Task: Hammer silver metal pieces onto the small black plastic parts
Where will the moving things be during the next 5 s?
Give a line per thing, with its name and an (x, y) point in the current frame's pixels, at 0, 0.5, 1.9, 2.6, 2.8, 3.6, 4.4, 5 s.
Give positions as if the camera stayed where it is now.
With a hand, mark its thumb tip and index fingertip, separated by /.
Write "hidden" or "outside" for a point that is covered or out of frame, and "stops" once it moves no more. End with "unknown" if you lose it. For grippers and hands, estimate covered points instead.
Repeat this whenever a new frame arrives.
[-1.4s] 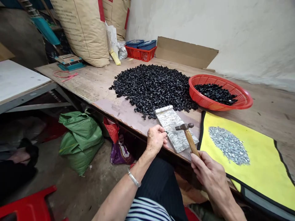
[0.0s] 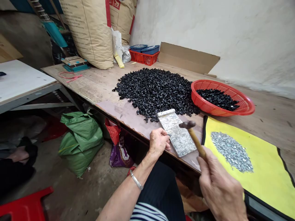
wooden-handled hammer: (202, 153) (202, 153) (191, 153) (185, 155) (192, 151) stops
small black plastic part: (169, 136) (169, 136) (168, 136) (168, 137) (168, 137) (171, 150) hidden hidden
left hand: (169, 138)/(168, 136) (169, 137)/(168, 136) (169, 137)/(168, 136) (169, 137)/(168, 137) (168, 136)/(167, 137) (167, 150)/(166, 151) (165, 155)/(164, 155) (154, 120)/(154, 120)
right hand: (198, 160)/(199, 146) (199, 159)/(202, 146) (195, 159)/(197, 146) (188, 158)/(188, 148) (189, 151)/(189, 146) (180, 151)/(173, 152) (231, 104)/(230, 108) (215, 152)/(215, 153)

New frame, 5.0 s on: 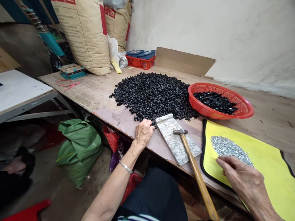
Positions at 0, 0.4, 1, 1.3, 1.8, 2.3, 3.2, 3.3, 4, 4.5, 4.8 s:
small black plastic part: hidden (158, 129) (172, 159) (176, 165) (181, 172) (180, 167) (179, 171) (177, 170) (171, 170) (167, 171) (170, 170)
tiny silver metal piece: hidden hidden hidden hidden hidden hidden (183, 171) (181, 169) (173, 168) (169, 170) (171, 169)
left hand: (152, 127)/(152, 126) (157, 128)/(155, 129) (171, 154)/(167, 158) (175, 160)/(172, 165) (181, 174)/(177, 169) (182, 170)/(177, 163) (181, 173)/(176, 167) (180, 173)/(174, 167) (175, 173)/(171, 170) (171, 173)/(168, 171) (174, 173)/(171, 172)
right hand: (217, 160)/(217, 160) (197, 160)/(195, 161) (179, 154)/(174, 158) (177, 161)/(177, 169) (229, 162)/(226, 159) (239, 161)/(236, 162) (190, 174)/(188, 173) (184, 171)/(183, 169) (175, 169)/(176, 169) (170, 169)/(173, 170) (173, 170)/(177, 174)

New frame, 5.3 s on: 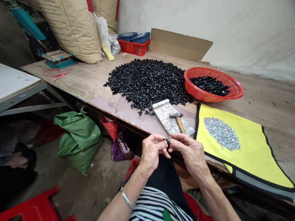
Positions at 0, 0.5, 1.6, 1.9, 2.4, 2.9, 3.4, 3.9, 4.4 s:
wooden-handled hammer: (183, 131) (189, 145) (185, 142) (191, 139) (185, 141) (197, 138) (181, 141) (188, 142) (186, 138)
small black plastic part: (168, 142) (165, 126) (164, 126) (164, 126) (164, 127) (164, 127) (163, 127) (164, 127) (163, 133)
tiny silver metal piece: (168, 141) (166, 126) hidden hidden hidden hidden hidden hidden (164, 133)
left hand: (169, 141)/(165, 140) (168, 127)/(163, 126) (166, 129)/(164, 128) (166, 129)/(163, 128) (165, 129)/(164, 128) (166, 129)/(164, 129) (166, 129)/(164, 129) (166, 129)/(164, 129) (165, 136)/(159, 136)
right hand: (172, 139)/(173, 137) (182, 138)/(188, 139) (185, 144)/(184, 138) (189, 142)/(189, 134) (188, 144)/(187, 133) (190, 144)/(191, 131) (185, 145)/(185, 133) (184, 146)/(186, 134) (182, 132)/(180, 129)

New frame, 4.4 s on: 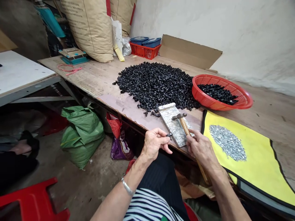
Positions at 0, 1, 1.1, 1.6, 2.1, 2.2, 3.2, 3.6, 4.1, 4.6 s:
small black plastic part: (170, 134) (174, 148) (173, 152) (184, 150) hidden hidden hidden hidden hidden hidden
small black plastic part: hidden hidden hidden hidden (154, 111) (154, 111) (179, 148) (201, 179) (191, 151) (186, 152)
left hand: (171, 137)/(165, 137) (172, 150)/(171, 154) (172, 154)/(170, 155) (173, 157)/(174, 152) (152, 129)/(151, 130) (148, 122)/(146, 122) (177, 167)/(175, 165) (193, 182)/(194, 178) (188, 153)/(183, 150) (185, 154)/(180, 152)
right hand: (188, 136)/(185, 133) (178, 147)/(176, 150) (175, 149)/(176, 154) (189, 146)/(191, 149) (174, 120)/(175, 123) (158, 119)/(156, 119) (181, 166)/(177, 169) (236, 160)/(230, 161) (234, 159)/(229, 160) (189, 154)/(187, 156)

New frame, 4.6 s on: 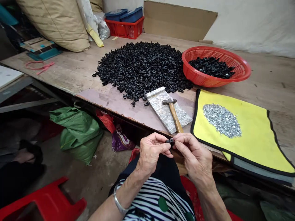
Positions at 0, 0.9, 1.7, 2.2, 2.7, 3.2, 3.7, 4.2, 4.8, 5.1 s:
wooden-handled hammer: (178, 126) (178, 126) (178, 126) (178, 130) (189, 137) (187, 134) (185, 134) (192, 134) (190, 131) (186, 132)
small black plastic part: (170, 142) (167, 143) (163, 144) (156, 123) (160, 119) stops
tiny silver metal piece: (173, 140) (169, 142) (166, 142) (159, 122) hidden hidden hidden hidden hidden hidden
left hand: (172, 143)/(168, 142) (171, 145)/(167, 145) (168, 145)/(166, 145) (160, 123)/(156, 123) (163, 119)/(159, 118) (161, 120)/(158, 121) stops
right hand: (177, 142)/(175, 145) (171, 142)/(172, 145) (167, 142)/(170, 145) (175, 128)/(178, 123) (183, 132)/(185, 138) (187, 138)/(186, 134) (186, 141)/(186, 134) (185, 141)/(188, 130) (186, 141)/(189, 129) (184, 141)/(186, 130)

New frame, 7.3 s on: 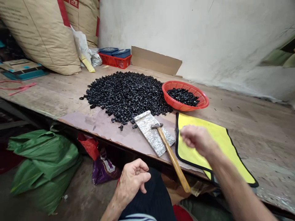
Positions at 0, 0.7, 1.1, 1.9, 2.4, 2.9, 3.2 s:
small black plastic part: (121, 128) (121, 129) (121, 129) (152, 163) (153, 162) (152, 163) (150, 165)
tiny silver metal piece: hidden hidden hidden (158, 162) (155, 160) (153, 162) (151, 163)
left hand: (149, 174)/(147, 172) (121, 127)/(120, 126) (121, 129)/(126, 128) (154, 164)/(151, 160) (156, 163)/(153, 161) (154, 165)/(152, 163) (154, 166)/(152, 165)

